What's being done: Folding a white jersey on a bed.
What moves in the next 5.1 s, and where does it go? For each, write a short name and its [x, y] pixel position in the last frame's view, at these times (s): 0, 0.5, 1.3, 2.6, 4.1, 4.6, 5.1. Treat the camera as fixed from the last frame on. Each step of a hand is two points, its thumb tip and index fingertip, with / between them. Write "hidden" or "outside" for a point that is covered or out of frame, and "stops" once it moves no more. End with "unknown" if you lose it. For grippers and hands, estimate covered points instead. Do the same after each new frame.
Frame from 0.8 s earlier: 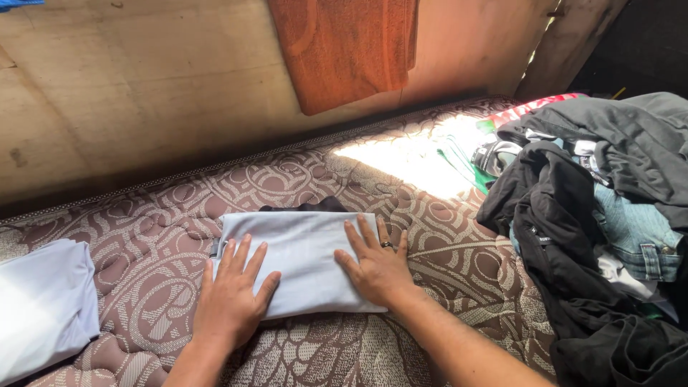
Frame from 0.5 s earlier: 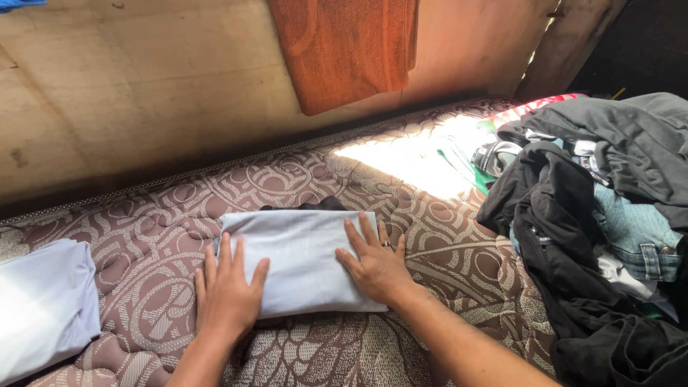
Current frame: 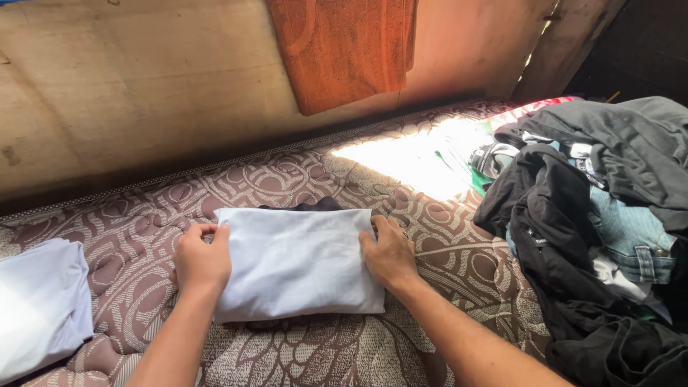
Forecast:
folded white jersey: [297, 262] [293, 260] [296, 260] outside outside outside outside
left hand: [224, 228]/[215, 234] [214, 240]/[193, 253] [240, 256]/[202, 259] outside outside outside outside
right hand: [361, 233]/[372, 227] [355, 233]/[373, 227] [338, 228]/[353, 222] [17, 265]/outside outside/[11, 292] [11, 332]/[33, 306] [46, 315]/[64, 275]

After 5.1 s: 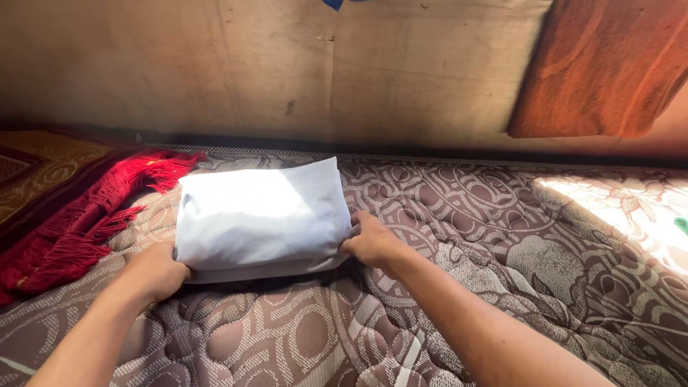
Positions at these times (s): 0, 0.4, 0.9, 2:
left hand: [190, 274]/[184, 256] [188, 275]/[190, 257] [189, 262]/[190, 256] [194, 221]/[199, 244]
right hand: [343, 250]/[349, 223] [339, 257]/[344, 236] [342, 263]/[339, 230] [320, 236]/[323, 250]

